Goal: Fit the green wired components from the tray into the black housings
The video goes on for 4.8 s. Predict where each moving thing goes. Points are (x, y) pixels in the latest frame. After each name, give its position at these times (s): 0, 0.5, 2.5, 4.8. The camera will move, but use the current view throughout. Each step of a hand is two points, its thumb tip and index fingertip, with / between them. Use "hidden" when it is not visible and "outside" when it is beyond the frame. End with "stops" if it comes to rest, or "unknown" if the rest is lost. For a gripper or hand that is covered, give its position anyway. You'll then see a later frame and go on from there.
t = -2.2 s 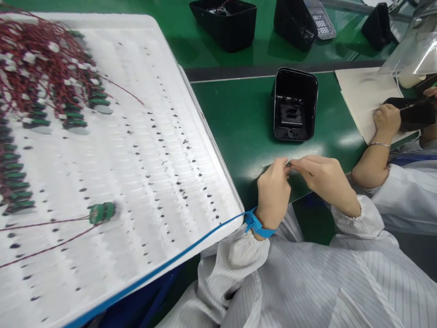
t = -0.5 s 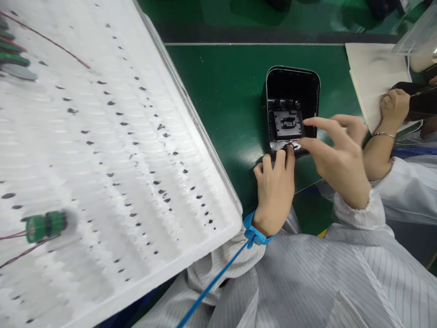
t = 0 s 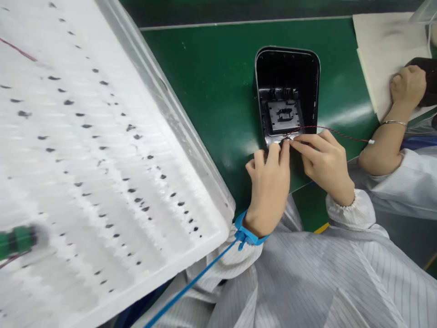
black plastic housing: (287, 98) (286, 95) (344, 45) (344, 45)
right hand: (302, 146)/(285, 144) (299, 149)/(280, 142) (201, 3)/(213, 2) (215, 201)/(193, 195)

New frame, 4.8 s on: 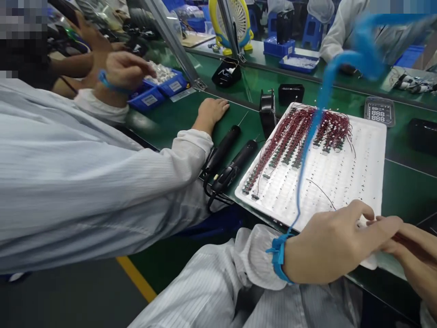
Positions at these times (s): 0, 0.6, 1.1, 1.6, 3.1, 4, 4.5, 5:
green round component with red wire: hidden (421, 252) outside outside (428, 238) (433, 245) (436, 244) outside
left hand: (379, 229)/(382, 212) (303, 186)/(326, 180) outside (436, 292)/(424, 298) (412, 262)/(433, 248) (420, 264)/(422, 241) (422, 257)/(418, 243) (422, 246)/(423, 236)
right hand: (377, 240)/(378, 228) (424, 245)/(431, 261) outside outside (423, 234)/(434, 239) outside outside outside/(436, 252)

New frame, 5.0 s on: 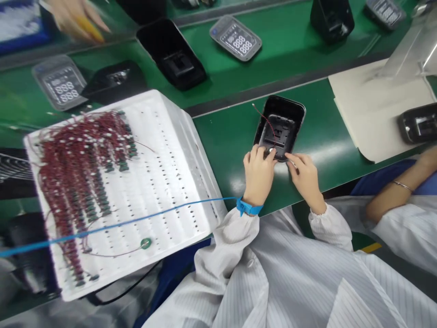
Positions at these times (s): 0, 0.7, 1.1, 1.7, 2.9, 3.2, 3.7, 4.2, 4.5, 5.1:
black plastic housing: (280, 128) (303, 100) (311, 94) (307, 94) stops
black plastic housing: (171, 54) (171, 54) (171, 54) (171, 54) (273, 172) (273, 172) (267, 174) (264, 173) (264, 173) (269, 164)
green round component with red wire: (272, 151) (288, 110) stops
green round component with red wire: (145, 243) (145, 243) hidden hidden hidden hidden hidden hidden (265, 200) (260, 186)
left hand: (273, 160)/(275, 149) (224, 207)/(230, 187) (163, 234)/(165, 220) (136, 242)/(157, 229) (129, 248)/(109, 238) unknown
right hand: (290, 162)/(283, 154) (291, 129)/(287, 127) (293, 132)/(289, 115) (175, 76)/(171, 69) (289, 188)/(282, 188) (284, 192)/(277, 189) (265, 220)/(256, 203) (263, 242)/(258, 236) (261, 204)/(258, 207) (265, 179)/(269, 184)

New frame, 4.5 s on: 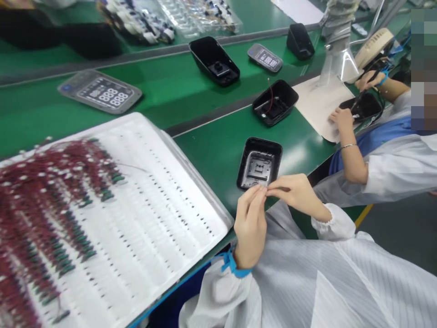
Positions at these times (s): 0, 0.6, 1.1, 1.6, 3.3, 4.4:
black plastic housing: (259, 165) (259, 161) (258, 159) (259, 162) (288, 139) (288, 139)
black plastic housing: hidden hidden hidden hidden (107, 74) (124, 81)
green round component with red wire: (266, 190) (255, 185) (252, 183) (254, 184) hidden hidden
left hand: (261, 198)/(268, 188) (254, 207)/(259, 188) (254, 201)/(257, 181) (254, 199)/(257, 181) (107, 244)/(98, 223) (87, 252)/(99, 249)
right hand: (265, 190)/(263, 194) (259, 177)/(263, 181) (255, 171)/(256, 172) (293, 170)/(287, 175) (249, 161)/(238, 159) (171, 81)/(176, 87)

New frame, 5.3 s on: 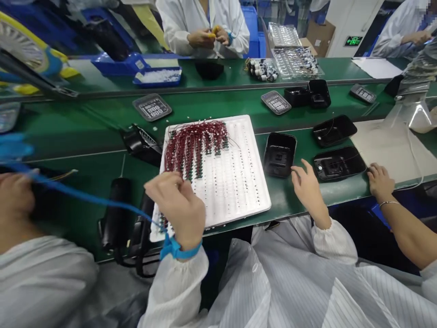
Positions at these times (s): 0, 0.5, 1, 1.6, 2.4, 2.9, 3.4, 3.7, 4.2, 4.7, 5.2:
black plastic housing: (280, 155) (280, 155) (280, 155) (279, 151) (281, 149) (280, 148) (281, 148) (281, 149) (280, 150) (284, 153) (292, 141)
green round component with red wire: hidden hidden (291, 187) (283, 168) (273, 168) hidden hidden hidden (283, 142) stops
left hand: (182, 181)/(188, 188) (285, 201)/(294, 197) (286, 193)/(290, 186) (283, 190)/(286, 175) (286, 191)/(286, 172) (287, 191)/(287, 173) (287, 192)/(290, 180) (288, 192)/(290, 178) (286, 192)/(292, 184) (286, 191)/(287, 176) (291, 209)/(306, 189)

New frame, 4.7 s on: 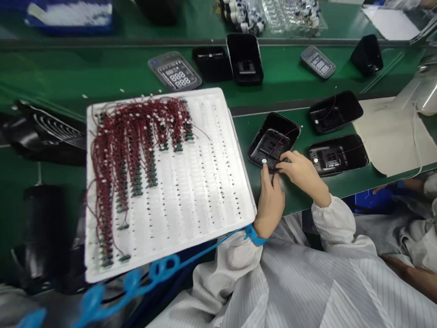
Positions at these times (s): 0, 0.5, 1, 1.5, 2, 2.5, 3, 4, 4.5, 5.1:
black plastic housing: (274, 142) (285, 126) (293, 120) stops
black plastic housing: (244, 59) (244, 59) (244, 59) (232, 56) (228, 57) (282, 64) (289, 169) stops
green round component with red wire: hidden hidden hidden hidden hidden hidden hidden (127, 223) (270, 222) (281, 227)
left hand: (277, 188)/(278, 171) (282, 222)/(302, 201) (172, 207)/(170, 191) (165, 210)/(165, 197) (163, 211)/(163, 199) (147, 215)/(159, 201) (151, 178)/(146, 191) (115, 219)/(121, 234) (271, 231)/(280, 224) (288, 231)/(283, 228)
right hand: (280, 167)/(277, 169) (273, 150)/(273, 148) (269, 131)/(264, 128) (231, 70)/(233, 65) (236, 64)/(230, 67) (288, 83)/(277, 88) (300, 190)/(289, 187) (291, 215)/(282, 208) (278, 228)/(264, 225) (281, 224)/(267, 205)

